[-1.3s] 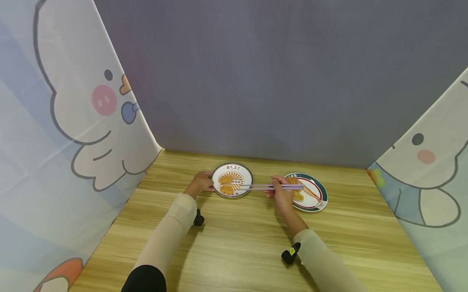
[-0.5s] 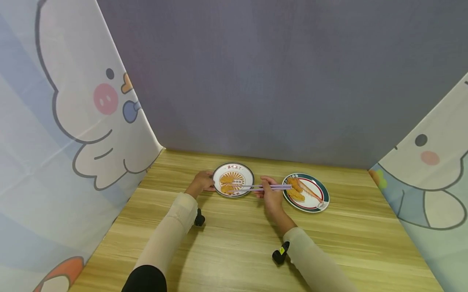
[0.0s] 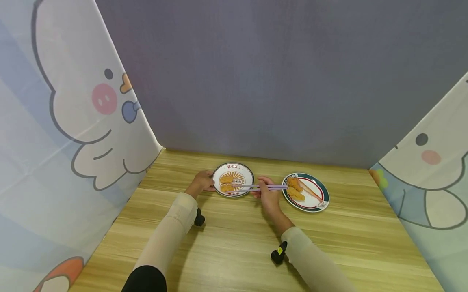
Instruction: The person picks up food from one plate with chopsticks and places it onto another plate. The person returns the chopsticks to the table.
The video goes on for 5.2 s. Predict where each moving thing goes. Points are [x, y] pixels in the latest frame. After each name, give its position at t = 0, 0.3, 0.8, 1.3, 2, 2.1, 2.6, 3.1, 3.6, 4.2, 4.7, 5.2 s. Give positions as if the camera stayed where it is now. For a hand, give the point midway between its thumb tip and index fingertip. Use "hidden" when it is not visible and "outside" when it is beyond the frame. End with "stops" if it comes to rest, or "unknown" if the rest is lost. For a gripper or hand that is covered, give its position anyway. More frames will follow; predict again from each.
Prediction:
purple chopsticks: [257, 187] [257, 187] [260, 187] [268, 188] [280, 187] [284, 187] [297, 186] [309, 187] [323, 189] [336, 193] [343, 196] [346, 199]
orange fried chicken piece: [227, 189] [227, 188] [228, 187] [234, 186] [245, 182] [248, 181] [259, 178] [270, 176] [284, 176] [297, 177] [303, 179] [307, 182]
right hand: [259, 181] [258, 182] [262, 181] [272, 181] [284, 179] [287, 179] [303, 179] [316, 180] [332, 182] [346, 186] [353, 190] [357, 193]

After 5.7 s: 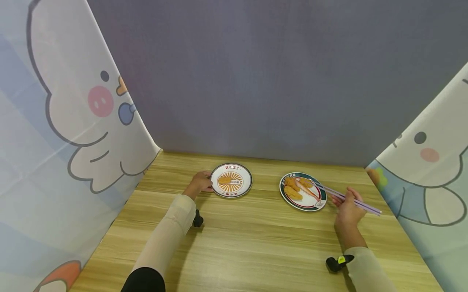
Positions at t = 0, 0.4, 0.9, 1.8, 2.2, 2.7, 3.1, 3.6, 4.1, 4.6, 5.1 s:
purple chopsticks: [344, 197] [338, 193] [321, 187] [281, 179] [267, 178] [257, 177] [252, 175] [250, 176] [249, 176] [251, 176] [257, 175]
right hand: [354, 190] [348, 185] [330, 178] [283, 171] [268, 170] [257, 169] [250, 168] [247, 169] [248, 169] [250, 169] [257, 168]

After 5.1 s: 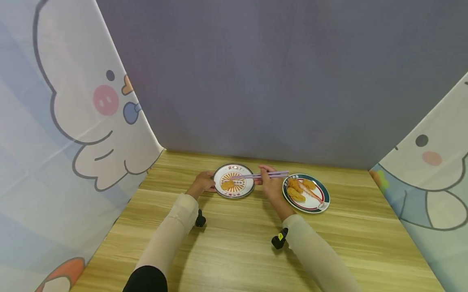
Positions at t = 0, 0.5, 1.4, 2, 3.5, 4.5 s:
purple chopsticks: [260, 176] [258, 177] [253, 176] [254, 177] [269, 177] [283, 178]
orange fried chicken piece: [227, 185] [227, 185] [227, 185] [226, 187] [239, 178] [249, 177]
right hand: [260, 169] [256, 171] [248, 171] [253, 171] [270, 170] [285, 170]

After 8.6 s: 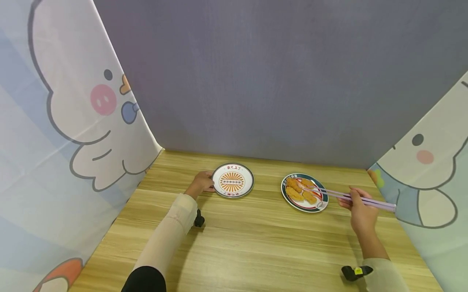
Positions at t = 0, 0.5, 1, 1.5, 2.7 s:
purple chopsticks: [348, 197] [340, 191] [320, 191] [294, 200] [271, 221]
right hand: [356, 189] [342, 186] [318, 189] [287, 199] [269, 230]

